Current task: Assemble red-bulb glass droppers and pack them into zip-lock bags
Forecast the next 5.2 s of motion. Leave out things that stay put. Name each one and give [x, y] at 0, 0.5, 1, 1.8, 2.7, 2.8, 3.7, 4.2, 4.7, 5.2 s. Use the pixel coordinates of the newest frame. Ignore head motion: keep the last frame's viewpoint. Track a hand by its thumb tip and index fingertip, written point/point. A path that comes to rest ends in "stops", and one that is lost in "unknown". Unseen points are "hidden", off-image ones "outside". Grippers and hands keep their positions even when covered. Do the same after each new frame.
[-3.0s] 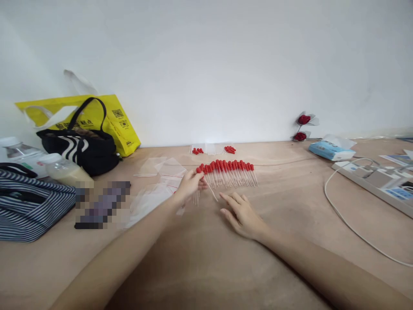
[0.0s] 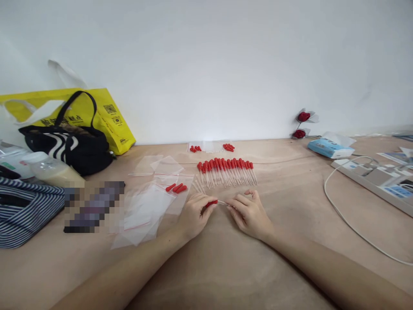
red rubber dropper bulb: [212, 203] [214, 210] [210, 208] [213, 209] [192, 158] [193, 158] [196, 167] stops
red rubber dropper bulb: [183, 189] [183, 189] [183, 189] [183, 189] [183, 189] [183, 189] [183, 189] [182, 186] [183, 185] [193, 195]
clear glass dropper tube: [223, 203] [223, 210] [222, 208] [223, 209] [198, 173] [198, 172] [200, 179] stops
clear glass dropper tube: [201, 185] [201, 185] [201, 185] [201, 185] [201, 185] [201, 185] [201, 185] [199, 186] [198, 188] [207, 198]
left hand: [215, 205]/[219, 204] [217, 212]/[219, 214] [218, 212]/[217, 204] [217, 210]/[218, 213] [201, 162]/[197, 158] [202, 160]/[199, 159] [186, 177]/[185, 177] [186, 188]/[184, 189] [185, 186]/[184, 184] [195, 198]/[190, 196]
right hand: [232, 207]/[225, 205] [233, 209]/[224, 210] [227, 208]/[222, 208] [228, 210]/[226, 212] [230, 207]/[224, 199] [229, 207]/[223, 200] [213, 194]/[214, 198] [200, 189]/[204, 189] [195, 193]/[204, 196] [213, 201]/[214, 202]

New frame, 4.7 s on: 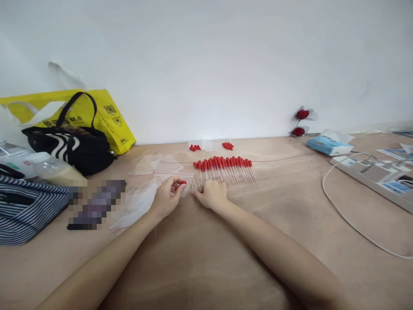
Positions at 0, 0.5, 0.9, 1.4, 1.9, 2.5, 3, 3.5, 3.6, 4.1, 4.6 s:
red rubber dropper bulb: [181, 183] [191, 192] [200, 201] [201, 202] [206, 209] [208, 214] [202, 198] [197, 162] [199, 159] hidden hidden
clear glass dropper tube: [196, 185] [203, 194] [220, 193] [214, 201] [214, 208] [214, 211] [213, 202] [200, 176] [201, 174] hidden hidden
left hand: [184, 185]/[183, 182] [193, 196]/[188, 194] [202, 204]/[206, 201] [205, 204]/[208, 200] [208, 209]/[211, 211] [210, 215]/[213, 217] [210, 203]/[207, 198] [200, 166]/[195, 158] [203, 165]/[199, 157] [197, 167]/[194, 166] [181, 187]/[179, 188]
right hand: [193, 191]/[203, 194] [211, 199]/[212, 199] [236, 200]/[226, 196] [229, 207]/[220, 205] [232, 210]/[223, 209] [229, 212]/[223, 212] [223, 206]/[219, 203] [223, 209]/[222, 204] [223, 209]/[222, 204] [224, 207]/[223, 206] [197, 188]/[202, 190]

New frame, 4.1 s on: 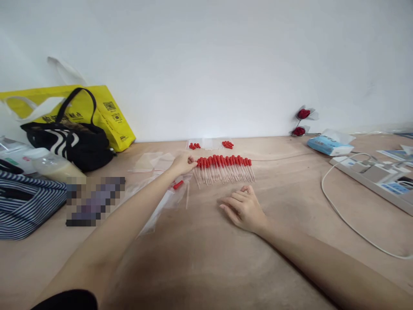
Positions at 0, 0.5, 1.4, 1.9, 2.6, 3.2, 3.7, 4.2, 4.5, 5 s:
red rubber dropper bulb: [178, 185] [177, 184] [206, 193] [201, 193] [204, 201] [195, 190] [191, 160] [190, 165] stops
clear glass dropper tube: [197, 180] [196, 181] [215, 198] [215, 193] [215, 201] [210, 195] [194, 175] stops
clear glass dropper tube: [188, 197] [188, 197] [188, 197] [188, 197] [188, 197] [188, 197] [188, 197] [188, 197] [188, 197] [196, 189]
left hand: [196, 165]/[194, 165] [180, 185]/[178, 186] [203, 194]/[209, 191] [203, 195]/[207, 194] [208, 202]/[209, 206] [205, 192]/[203, 189] [199, 161]/[193, 160] [192, 164]/[188, 163] [173, 177]/[172, 178] [177, 183]/[176, 183]
right hand: [223, 206]/[221, 204] [196, 186]/[201, 188] [221, 199]/[226, 199] [223, 198]/[218, 196] [230, 201]/[218, 202] [219, 202]/[213, 198] [223, 203]/[217, 198] [224, 203]/[218, 201] [207, 202]/[209, 202] [205, 194]/[203, 188]

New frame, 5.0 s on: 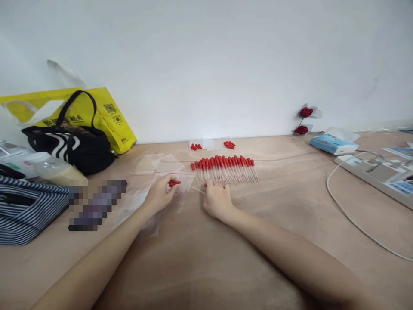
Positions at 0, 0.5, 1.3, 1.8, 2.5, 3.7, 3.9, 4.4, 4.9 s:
red rubber dropper bulb: [174, 183] [208, 198] [205, 200] [211, 206] [209, 186] [193, 166] stops
clear glass dropper tube: [199, 190] [225, 191] [219, 200] [221, 205] [222, 193] [197, 178] stops
left hand: [179, 185]/[179, 185] [210, 201]/[213, 199] [209, 200]/[210, 203] [211, 207]/[215, 208] [216, 200]/[208, 188] [190, 170]/[186, 168] [176, 192]/[170, 190] [165, 197]/[157, 190] [160, 192]/[164, 183]
right hand: [208, 196]/[206, 189] [238, 195]/[231, 195] [230, 203]/[223, 202] [235, 205]/[225, 205] [227, 199]/[224, 198] [230, 202]/[226, 201] stops

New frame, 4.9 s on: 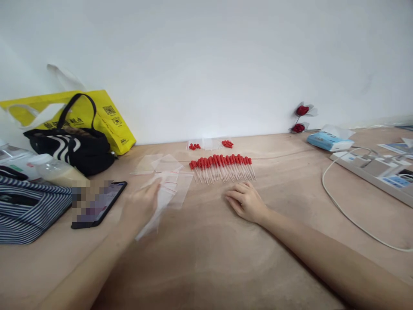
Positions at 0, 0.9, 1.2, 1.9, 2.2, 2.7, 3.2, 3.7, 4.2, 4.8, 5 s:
red rubber dropper bulb: [191, 165] [191, 165] [191, 165] [191, 165] [191, 165] [191, 163] [192, 161] [181, 184] [209, 202] [214, 203] [214, 203]
clear glass dropper tube: [195, 177] [195, 177] [195, 177] [195, 177] [195, 177] [195, 177] [195, 175] [197, 195] [223, 204] [228, 203] [228, 203]
clear zip-lock bag: [152, 200] [223, 205] [226, 206] [228, 208] [227, 206] [226, 202] [228, 203] [224, 203] stops
left hand: [160, 190]/[163, 182] [207, 200]/[203, 192] [217, 204]/[208, 196] [217, 204]/[210, 185] [196, 180]/[196, 178] [197, 161]/[194, 163] [194, 154]/[191, 158] [181, 181]/[181, 182] [205, 204]/[206, 200] [200, 195]/[200, 194] [190, 171]/[190, 170]
right hand: [229, 197]/[225, 196] [234, 210]/[227, 202] [233, 209]/[226, 202] [225, 224]/[219, 194] [226, 220]/[220, 194] [225, 219]/[219, 194] [225, 219]/[219, 194] [223, 217]/[217, 192] [217, 216]/[213, 191] [231, 218]/[224, 188] [231, 217]/[224, 188]

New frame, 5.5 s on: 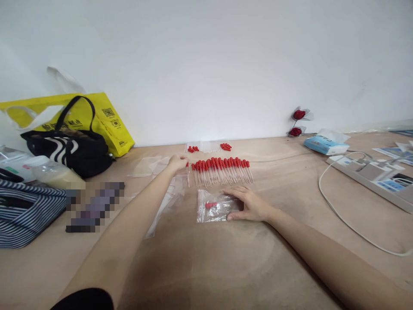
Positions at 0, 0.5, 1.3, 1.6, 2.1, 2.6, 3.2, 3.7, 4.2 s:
red rubber dropper bulb: [194, 166] [194, 166] [194, 166] [194, 166] [195, 164] [196, 162] [168, 187] [176, 189] [204, 198]
red rubber dropper bulb: [187, 164] [169, 193] [204, 202] [212, 204] stops
clear glass dropper tube: hidden [196, 179] [196, 179] [196, 179] [196, 179] [198, 176] [186, 197] [192, 195] [220, 200]
clear glass dropper tube: [188, 178] [187, 201] [219, 203] [226, 203] stops
left hand: [191, 154]/[190, 154] [172, 191]/[167, 188] [201, 204]/[204, 199] [202, 199]/[202, 199] [202, 158]/[200, 159] [198, 152]/[196, 149] [169, 183]/[166, 183] [176, 187]/[173, 186] [202, 201]/[201, 197]

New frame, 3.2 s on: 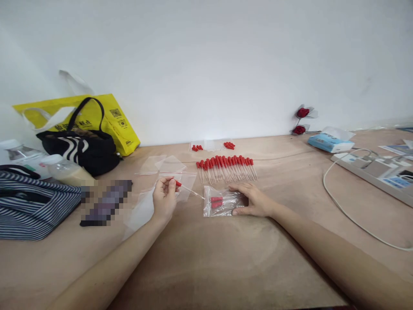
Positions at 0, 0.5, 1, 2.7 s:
red rubber dropper bulb: [176, 183] [182, 185] [210, 193] [215, 192]
clear glass dropper tube: [192, 192] [198, 191] [225, 195] [230, 194]
left hand: [176, 179]/[173, 179] [182, 183]/[179, 182] [207, 196]/[206, 192] [203, 150]/[201, 148]

